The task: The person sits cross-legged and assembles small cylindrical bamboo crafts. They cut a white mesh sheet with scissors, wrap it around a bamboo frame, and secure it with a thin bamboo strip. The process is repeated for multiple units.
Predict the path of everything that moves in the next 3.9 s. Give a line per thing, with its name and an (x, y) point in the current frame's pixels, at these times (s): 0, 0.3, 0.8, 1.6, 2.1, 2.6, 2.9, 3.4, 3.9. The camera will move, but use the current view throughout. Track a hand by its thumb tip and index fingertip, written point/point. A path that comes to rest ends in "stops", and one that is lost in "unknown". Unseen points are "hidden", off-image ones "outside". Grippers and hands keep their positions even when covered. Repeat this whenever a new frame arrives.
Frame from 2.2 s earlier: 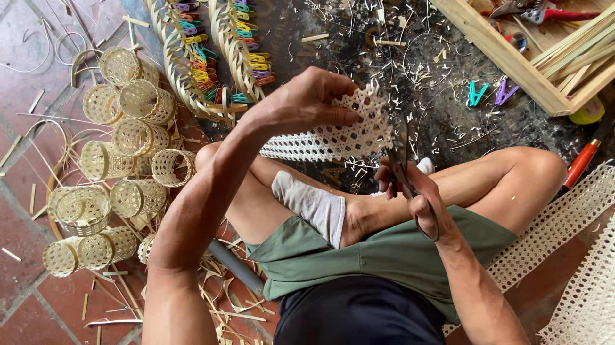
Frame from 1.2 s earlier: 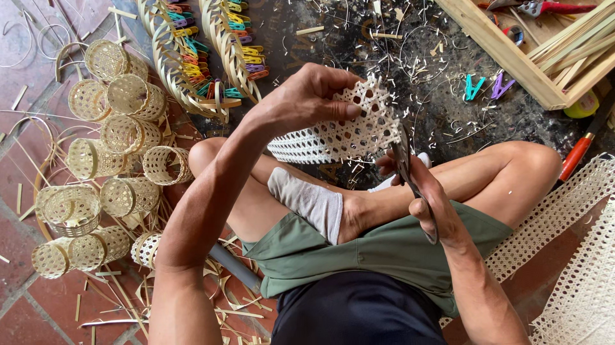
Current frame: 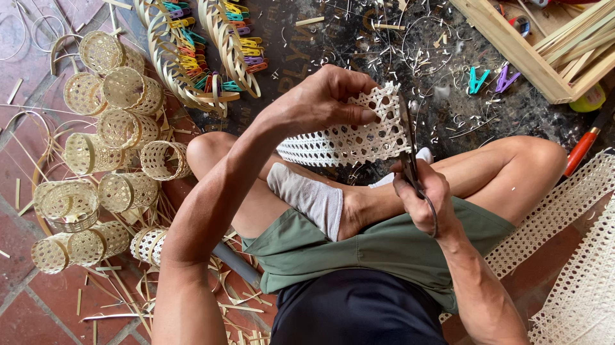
large metal scissors: (411, 158) (405, 158) (415, 148) (452, 146) (473, 157) (432, 149) (417, 157) (409, 157) (430, 131)
white woven mesh strip: (350, 139) (345, 142) (351, 145) (356, 127) (369, 120) (383, 141) (355, 155) (356, 159) (364, 130)
left hand: (374, 119)/(380, 111) (370, 124)/(380, 115) (368, 130)/(380, 119) (367, 101)/(378, 79) (358, 104)/(369, 84) (362, 130)/(376, 121) (344, 137)/(364, 103) (366, 147)/(383, 94) (362, 117)/(372, 98)
right hand: (401, 181)/(397, 171) (398, 180)/(396, 170) (405, 174)/(405, 160) (473, 155)/(476, 131) (452, 175)/(453, 142) (420, 170)/(416, 138) (411, 185)/(400, 153) (408, 182)/(398, 156) (414, 151)/(412, 129)

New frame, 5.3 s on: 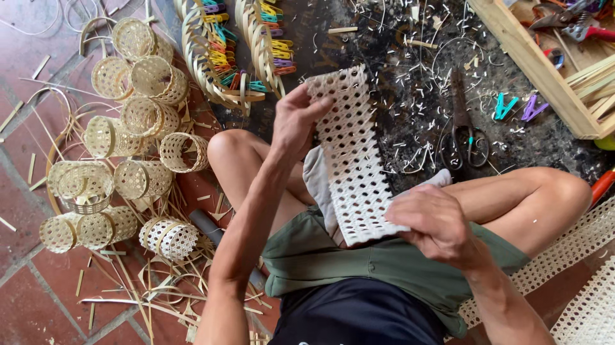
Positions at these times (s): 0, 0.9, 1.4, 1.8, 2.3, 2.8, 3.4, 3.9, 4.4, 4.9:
white woven mesh strip: (351, 153) (346, 207) (341, 187) (338, 184) (333, 179) (336, 145) (335, 138) (332, 140) (328, 137) (328, 152)
left hand: (330, 103)/(333, 87) (314, 214)/(318, 194) (327, 212)/(327, 206) (323, 210)/(324, 204) (317, 195)/(320, 199) (316, 174)/(321, 165) (319, 173)/(321, 164) (318, 171)/(318, 168) (320, 168)/(319, 166) (319, 169)/(320, 162)
right hand: (404, 220)/(396, 212) (363, 211)/(371, 181) (349, 215)/(352, 189) (358, 198)/(353, 199) (349, 194)/(345, 193) (349, 170)/(341, 163) (343, 163)/(340, 152) (339, 170)/(336, 162) (342, 165)/(339, 156) (345, 164)/(348, 172)

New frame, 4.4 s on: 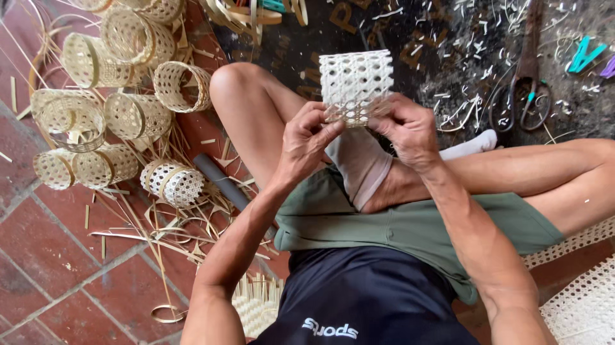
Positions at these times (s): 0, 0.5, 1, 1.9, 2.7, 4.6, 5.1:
white woven mesh strip: (357, 87) (356, 106) (355, 103) (359, 112) (357, 109) (337, 117) (337, 121)
left hand: (343, 124)/(341, 121) (343, 127)/(344, 117) (340, 124)/(342, 118) (349, 146)/(350, 145) (365, 140)/(367, 138) (346, 162)/(310, 86) (345, 163)/(308, 89)
right hand: (369, 123)/(368, 112) (374, 122)/(376, 132) (364, 135)/(357, 120) (369, 148)/(362, 133) (368, 142)/(369, 96) unknown

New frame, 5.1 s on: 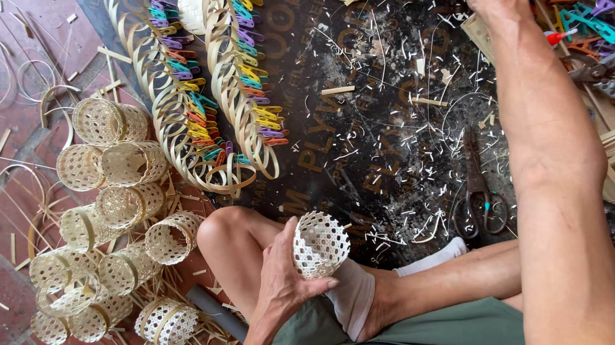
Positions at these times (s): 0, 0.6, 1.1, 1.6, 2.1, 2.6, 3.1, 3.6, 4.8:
white woven mesh strip: (320, 245) (319, 241) (315, 237) (316, 234) (325, 225) (324, 230) (324, 231) (324, 231) (333, 247)
bamboo ring: hidden (431, 80) (382, 158) (383, 153) (352, 220) (334, 227) (341, 223) (331, 224) (345, 244)
bamboo ring: hidden (433, 85) (385, 162) stops
bamboo ring: hidden (438, 85) (386, 164) stops
left hand: (334, 286)/(289, 219) (335, 281)/(290, 214) (331, 272)/(285, 208) (330, 266)/(287, 200) (337, 251)/(295, 195) (340, 259)/(300, 202) (339, 260)/(300, 203) (336, 264)/(300, 208) (344, 283)/(335, 259)

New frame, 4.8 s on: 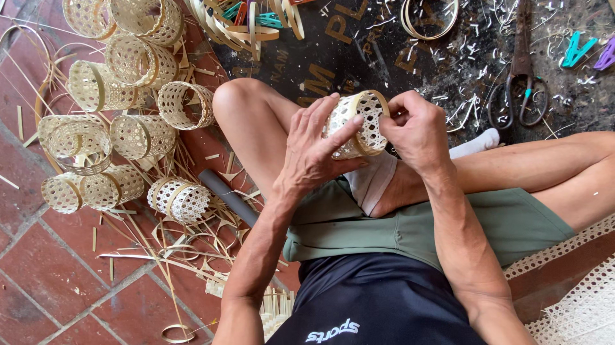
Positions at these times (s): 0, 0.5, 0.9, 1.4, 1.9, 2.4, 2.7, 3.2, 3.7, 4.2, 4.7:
white woven mesh strip: (355, 125) (352, 124) (335, 115) (326, 118) (333, 122) (336, 118) (333, 112) (336, 108) (317, 103) (343, 87) (354, 123)
bamboo ring: (368, 122) (364, 121) (339, 109) (332, 114) (336, 120) (339, 118) (336, 111) (338, 105) (318, 97) (335, 85) hidden
left hand: (361, 164)/(361, 119) (358, 161)/(354, 115) (346, 156)/(306, 92) (339, 160)/(301, 95) (347, 162)/(310, 95) (349, 155)/(319, 87) (349, 147)/(310, 76) (352, 139)/(314, 83) (325, 118)/(285, 69) (338, 113)/(301, 82) (362, 159)/(337, 90)
right hand: (383, 116)/(388, 109) (383, 104)/(379, 99) (351, 81)/(350, 84) (344, 82)/(345, 85) (348, 87)/(344, 91) (360, 142)/(357, 82) (365, 132)/(378, 76) (355, 130)/(374, 70) (335, 133)/(359, 77) (368, 117)/(361, 103) (351, 124)/(352, 124)

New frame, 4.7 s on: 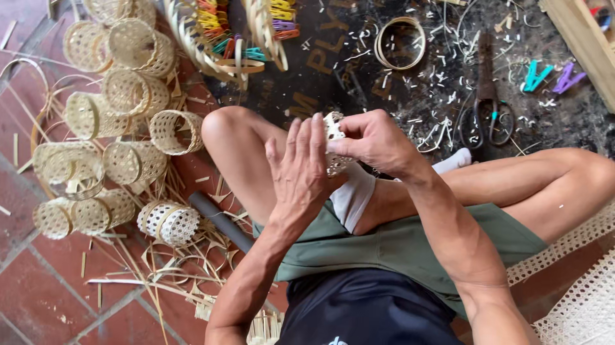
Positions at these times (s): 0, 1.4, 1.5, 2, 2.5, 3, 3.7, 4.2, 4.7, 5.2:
white woven mesh strip: (335, 144) (342, 137) (339, 138) (332, 151) (344, 150) (346, 150) (349, 154) (347, 150) (359, 173) (362, 182)
bamboo ring: hidden hidden hidden (325, 155) (337, 152) hidden hidden hidden (358, 193) (362, 199)
bamboo ring: (400, 44) (345, 131) (345, 134) (334, 147) (346, 149) (345, 148) (346, 152) (345, 148) (363, 145) (361, 148)
left hand: (345, 178)/(317, 114) (345, 167)/(329, 115) (344, 173)/(324, 119) (352, 193)/(303, 145) (323, 155)/(319, 133) (320, 135)/(329, 126) (319, 139)/(332, 118) (323, 136)/(325, 110) (348, 216)/(344, 131) (355, 226)/(346, 139)
right hand: (332, 145)/(333, 145) (351, 158)/(354, 148) (366, 151)/(370, 138) (354, 126)/(356, 128) (371, 123)/(367, 120) (363, 121)/(368, 119) (361, 125)/(369, 120) (365, 160)/(373, 132) (398, 160)/(385, 131) (376, 223)/(386, 143)

